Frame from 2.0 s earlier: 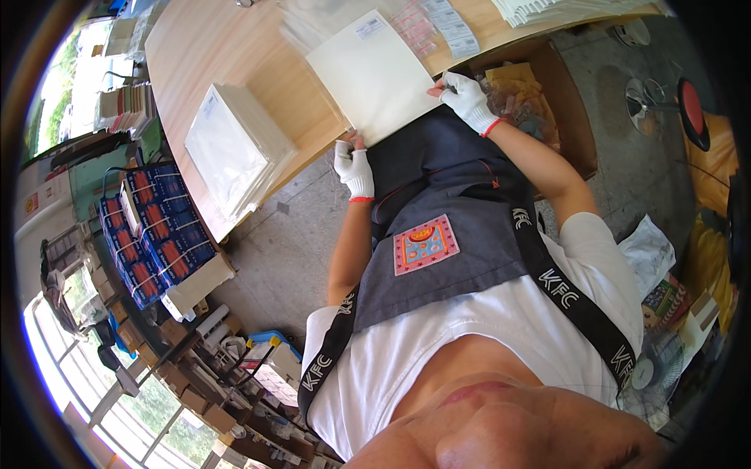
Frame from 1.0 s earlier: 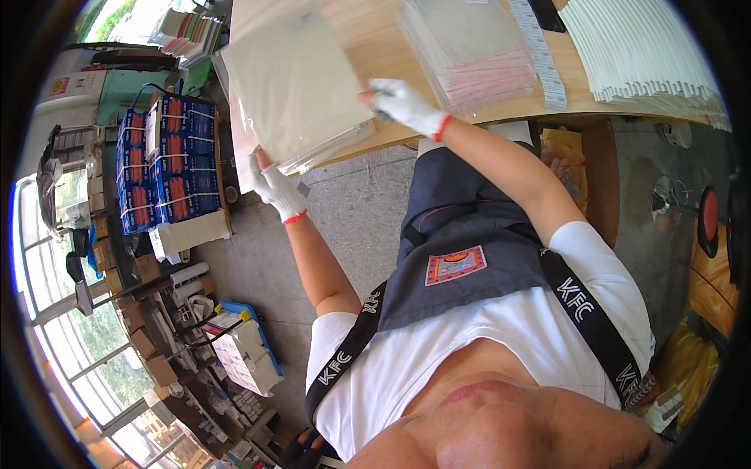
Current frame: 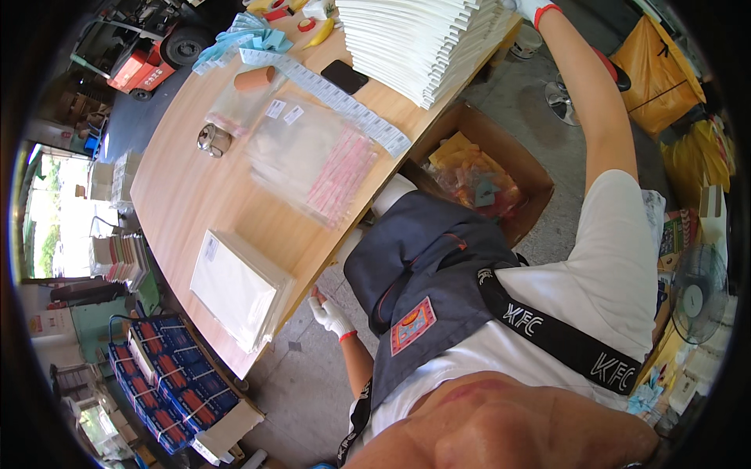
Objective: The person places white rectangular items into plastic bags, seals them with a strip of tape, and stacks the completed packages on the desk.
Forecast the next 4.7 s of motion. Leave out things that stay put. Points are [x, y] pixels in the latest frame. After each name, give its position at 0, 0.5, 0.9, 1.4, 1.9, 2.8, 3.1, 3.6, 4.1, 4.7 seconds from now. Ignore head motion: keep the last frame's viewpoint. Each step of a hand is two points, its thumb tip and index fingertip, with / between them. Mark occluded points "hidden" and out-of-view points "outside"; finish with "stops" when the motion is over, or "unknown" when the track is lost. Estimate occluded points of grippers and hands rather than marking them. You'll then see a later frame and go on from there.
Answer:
white booklet: hidden hidden [381, 175] [387, 187] [382, 175] [370, 183] [341, 173] [340, 177] [342, 181] [344, 188]
clear plastic bag: [312, 159] [312, 159] [300, 139] [306, 145] [308, 148] [324, 165] [340, 174] [341, 179] [343, 182] [344, 188]
left hand: [319, 298]/[315, 288] [332, 205]/[326, 196] [307, 190]/[305, 184] [312, 192]/[313, 185] [308, 204]/[310, 195] [379, 223]/[379, 218] [382, 231]/[386, 227] [361, 244]/[369, 244] [362, 251]/[364, 252] [356, 252]/[356, 250]
right hand: outside outside [434, 146]/[410, 137] [438, 173]/[423, 167] [434, 169]/[424, 164] [412, 195]/[407, 194] [396, 202]/[385, 205] [371, 239]/[372, 233] [498, 155]/[500, 154] [404, 191]/[401, 186]

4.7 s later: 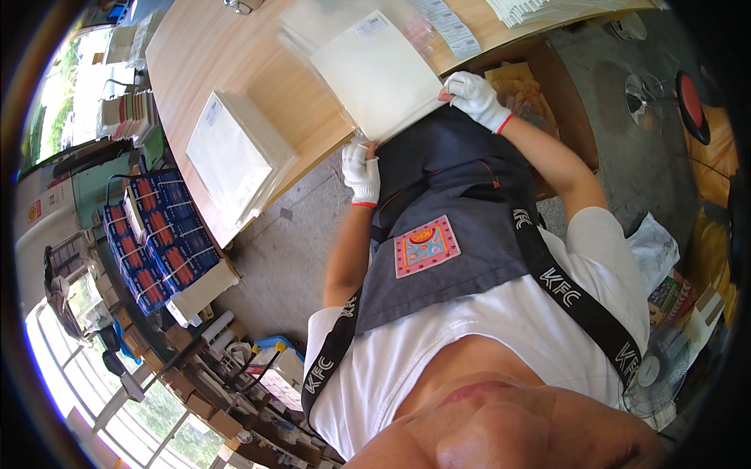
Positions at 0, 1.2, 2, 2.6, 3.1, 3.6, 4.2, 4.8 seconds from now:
white booklet: [378, 76] [224, 155] [224, 161] stops
clear plastic bag: [378, 76] [224, 155] [224, 161] stops
white booklet: hidden hidden hidden outside [445, 126] [455, 124] [435, 90] [415, 93]
clear plastic bag: hidden [356, 35] [356, 35] [355, 35] [351, 34] [351, 37] [347, 41] [342, 59]
left hand: [372, 146]/[372, 144] [232, 215]/[228, 207] [333, 182]/[331, 171] [376, 94]/[366, 83] [361, 92]/[357, 86] [355, 102]/[356, 88] [348, 108]/[353, 93] [389, 120]/[390, 112]
right hand: [445, 98]/[444, 93] [264, 144]/[278, 146] unknown

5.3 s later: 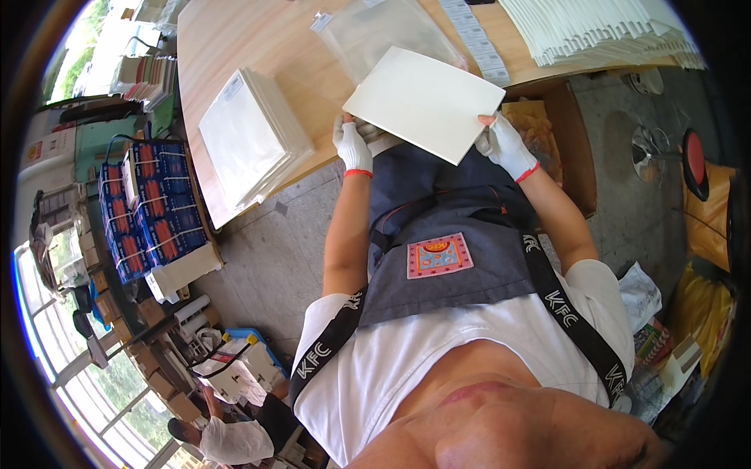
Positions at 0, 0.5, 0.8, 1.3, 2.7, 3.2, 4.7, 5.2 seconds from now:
white booklet: [425, 103] [431, 117] [443, 117] [408, 115] [410, 75] [411, 77] [357, 78] [244, 129]
clear plastic bag: [358, 61] [325, 75] [346, 80] [343, 81] [409, 78] [410, 80] [359, 77] [244, 128]
left hand: [346, 113]/[354, 121] [351, 135]/[358, 139] [398, 141]/[399, 139] [382, 136]/[375, 127] [392, 146]/[399, 150] [386, 154]/[387, 151] [327, 153]/[329, 160] [235, 195]/[231, 189]
right hand: [480, 115]/[473, 114] [489, 125]/[477, 116] [501, 137]/[491, 133] [464, 128]/[455, 128] [406, 150]/[409, 145] [572, 145]/[573, 144] [438, 108]/[436, 109] [298, 127]/[308, 134]

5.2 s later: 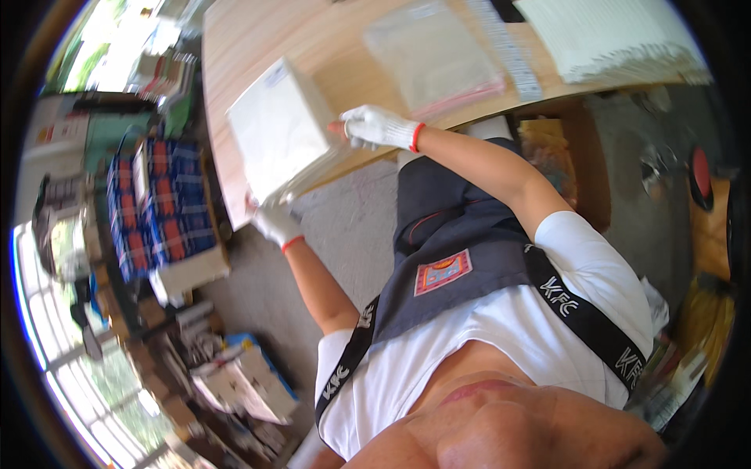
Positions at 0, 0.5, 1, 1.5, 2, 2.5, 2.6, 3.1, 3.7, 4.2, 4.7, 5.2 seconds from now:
white booklet: hidden hidden hidden [536, 64] [482, 113] [482, 114] [479, 112] [437, 81] [436, 82] [438, 87] [435, 101] [433, 95]
clear plastic bag: [434, 59] [434, 59] [434, 59] [393, 46] [422, 52] [413, 63] [415, 63] [435, 82] [438, 84] [438, 89] [435, 101] [433, 95]
left hand: [260, 200]/[255, 195] [343, 206]/[340, 194] [383, 166]/[386, 160] [415, 101]/[414, 92] [394, 106]/[399, 98] [433, 114]/[436, 110] [447, 128]/[451, 124] [435, 154]/[437, 154] [423, 158]/[429, 160] [425, 157]/[431, 144] [410, 157]/[408, 154] [419, 142]/[412, 150]

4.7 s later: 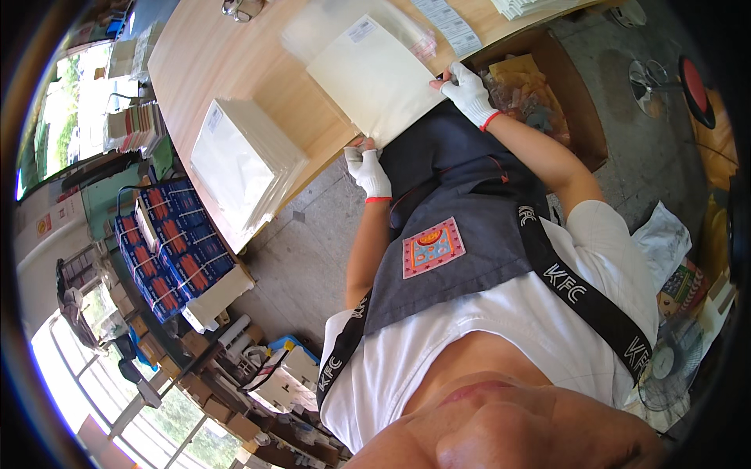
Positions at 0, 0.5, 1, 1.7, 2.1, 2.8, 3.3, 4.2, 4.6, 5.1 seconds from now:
white booklet: [375, 81] [365, 79] [226, 167] stops
clear plastic bag: [375, 81] [365, 79] [226, 167] stops
white booklet: hidden hidden hidden hidden hidden [443, 105] [434, 70] [392, 78] [379, 64] [372, 65]
clear plastic bag: hidden hidden [356, 41] [356, 41] [356, 41] [355, 30] [347, 32] [354, 59] [373, 60] [371, 68]
left hand: [370, 142]/[366, 139] [363, 131]/[359, 141] [240, 231]/[232, 221] [330, 190]/[324, 178] [350, 143]/[351, 135] [348, 82]/[349, 75] [346, 89]/[351, 79] [393, 125]/[395, 117] [413, 126]/[421, 125] [390, 138]/[397, 138]
right hand: [438, 82]/[448, 85] [445, 82]/[445, 90] [268, 167]/[280, 164] unknown

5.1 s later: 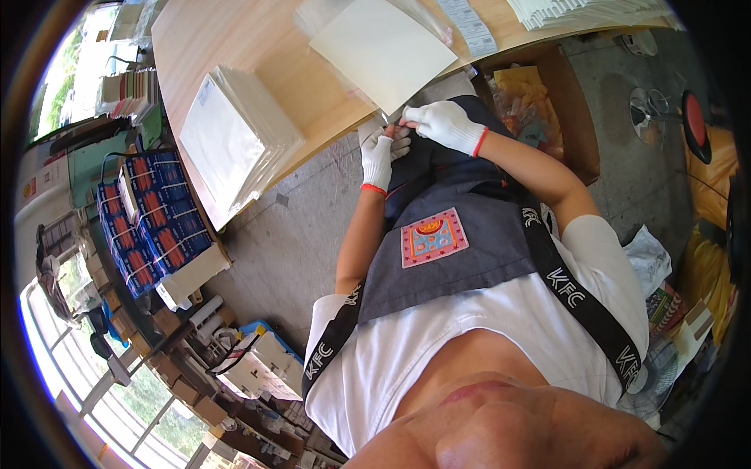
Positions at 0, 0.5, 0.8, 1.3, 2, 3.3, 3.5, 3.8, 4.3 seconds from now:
white booklet: [383, 53] [382, 63] [390, 60] [391, 70] [392, 73] [380, 73] [377, 71] [360, 73] [206, 149]
clear plastic bag: [383, 55] [381, 66] [387, 63] [387, 71] [387, 74] [383, 74] [380, 72] [364, 73] [207, 148]
long strip of labels: [468, 26] [468, 26] [468, 26] [468, 26] [458, 17] [450, 7] stops
small label sticker: hidden hidden hidden hidden hidden [374, 29] [367, 25] [349, 28] [185, 111]
left hand: [390, 128]/[396, 129] [381, 139]/[389, 144] [373, 140]/[367, 125] [373, 139]/[375, 141] [440, 87]/[436, 76] [375, 140]/[372, 138] [374, 136]/[372, 133] [354, 127]/[354, 121] [224, 208]/[217, 199]
right hand: [409, 125]/[406, 118] [490, 72]/[483, 73] [558, 138]/[560, 133] [447, 95]/[450, 90] [478, 46]/[492, 46] [382, 24]/[388, 13] [396, 4]/outside [445, 83]/[445, 93] [248, 143]/[275, 139]

